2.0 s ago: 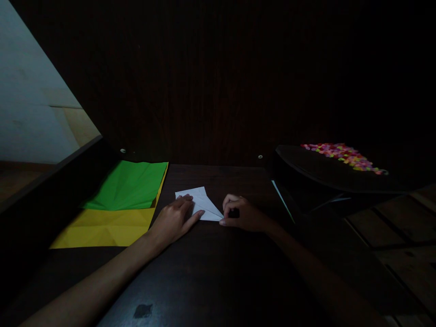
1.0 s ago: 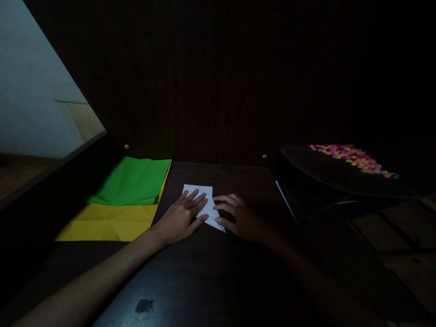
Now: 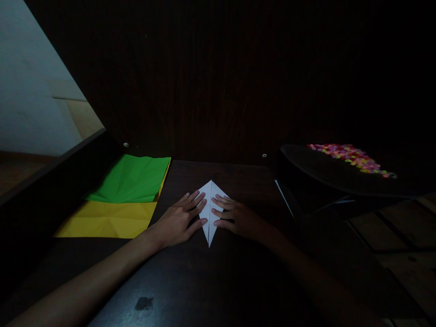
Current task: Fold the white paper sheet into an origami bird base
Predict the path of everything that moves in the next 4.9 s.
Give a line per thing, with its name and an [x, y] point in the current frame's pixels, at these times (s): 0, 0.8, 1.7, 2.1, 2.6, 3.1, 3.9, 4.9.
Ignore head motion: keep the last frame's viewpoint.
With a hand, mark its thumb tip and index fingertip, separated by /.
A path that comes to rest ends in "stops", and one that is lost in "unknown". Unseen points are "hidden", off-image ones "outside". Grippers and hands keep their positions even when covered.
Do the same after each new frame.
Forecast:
folded white origami paper: [211, 208] [211, 209] [210, 209] [210, 209] [210, 209] [210, 209] [210, 209] [221, 198]
left hand: [205, 222]/[210, 202] [207, 223]/[213, 204] [211, 230]/[215, 203] [216, 244]/[214, 203] [211, 233]/[215, 202] [211, 233]/[215, 204] unknown
right hand: [216, 227]/[209, 214] [215, 226]/[208, 214] [212, 223]/[206, 206] [211, 224]/[206, 206] [212, 224]/[207, 206] [211, 233]/[206, 205] [209, 233]/[206, 205] [216, 211]/[224, 208]

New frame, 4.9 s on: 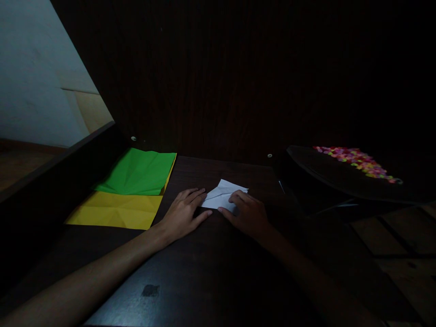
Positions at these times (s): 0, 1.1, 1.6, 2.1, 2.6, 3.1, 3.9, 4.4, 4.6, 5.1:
folded white origami paper: [225, 195] [214, 237] [216, 249] [215, 255] [212, 257] stops
left hand: [210, 213]/[210, 196] [210, 202]/[213, 206] [216, 207]/[217, 211] [217, 208]/[214, 211] [217, 206]/[214, 207] [213, 204]/[215, 204] [219, 209]/[215, 210] [217, 206]/[217, 209] stops
right hand: [220, 208]/[228, 205] [223, 204]/[225, 218] [220, 208]/[224, 217] [217, 214]/[219, 221] [215, 216]/[218, 224] [214, 217]/[217, 225] [215, 217]/[217, 225] [212, 220]/[218, 228] stops

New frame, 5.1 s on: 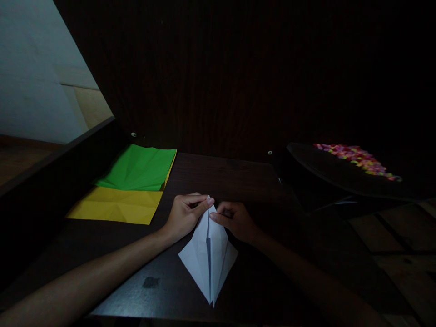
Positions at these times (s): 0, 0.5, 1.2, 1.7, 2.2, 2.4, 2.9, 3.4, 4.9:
folded white origami paper: [208, 250] [209, 251] [210, 251] [207, 251] [208, 251] [209, 251] [209, 250] [213, 241] [212, 225]
left hand: [215, 201]/[216, 208] [218, 206]/[214, 211] [218, 206]/[215, 213] [215, 199]/[210, 201] [214, 201]/[213, 203] [215, 201]/[213, 204] [219, 209]/[213, 213] [215, 203]/[211, 206] [213, 203]/[211, 204]
right hand: [211, 215]/[218, 222] [211, 216]/[217, 222] [211, 216]/[217, 222] [210, 217]/[216, 224] [210, 216]/[216, 223] [210, 216]/[216, 223] [210, 217]/[217, 223] [213, 210]/[216, 218] [216, 206]/[218, 212]

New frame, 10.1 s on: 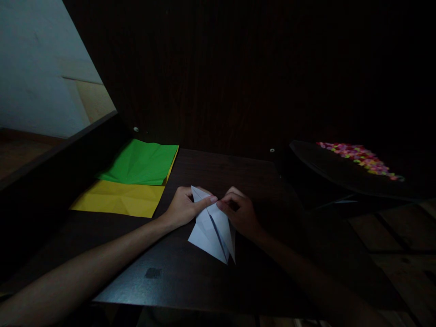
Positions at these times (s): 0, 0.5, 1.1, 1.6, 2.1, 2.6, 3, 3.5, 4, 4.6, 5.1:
folded white origami paper: [213, 225] [211, 224] [213, 197] [214, 204] [212, 214] stops
left hand: [217, 199]/[214, 202] [215, 198]/[213, 202] [209, 188]/[210, 184] [211, 195]/[208, 194] [208, 203]/[211, 198] [209, 204]/[200, 207] [209, 204]/[201, 207] [209, 204]/[201, 206] [208, 205]/[203, 205] [207, 211]/[203, 205] [211, 240]/[211, 200]
right hand: [218, 202]/[222, 209] [218, 202]/[224, 209] [225, 193]/[229, 194] [221, 197]/[228, 199] [215, 204]/[221, 207] [215, 204]/[226, 209] [215, 203]/[226, 209] [215, 204]/[226, 208] [210, 213]/[220, 207] stops

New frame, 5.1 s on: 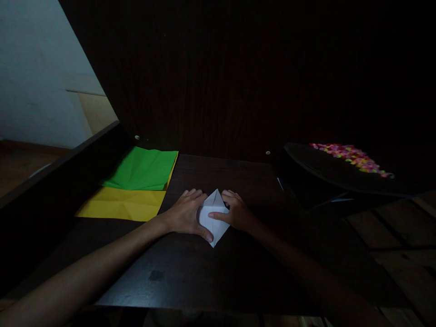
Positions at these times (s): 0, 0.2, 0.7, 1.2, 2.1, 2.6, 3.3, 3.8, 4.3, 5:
folded white origami paper: [214, 218] [215, 218] [214, 218] [213, 218] [213, 217] [211, 216] [215, 224] [216, 233] [214, 233] [212, 233]
left hand: [212, 242]/[211, 202] [217, 235]/[210, 202] [215, 246]/[211, 199] [206, 210]/[205, 208] [205, 206]/[205, 207] [207, 204]/[203, 205] [215, 210]/[206, 214] [222, 211]/[212, 218] [220, 211]/[215, 218] [221, 210]/[216, 215]
right hand: [209, 216]/[217, 209] [210, 215]/[217, 209] [210, 215]/[219, 210] [210, 215]/[219, 209] [210, 216]/[218, 208] [210, 216]/[216, 206] [220, 198]/[222, 202] [219, 203]/[218, 207] [218, 209]/[217, 212] [217, 206]/[215, 208]

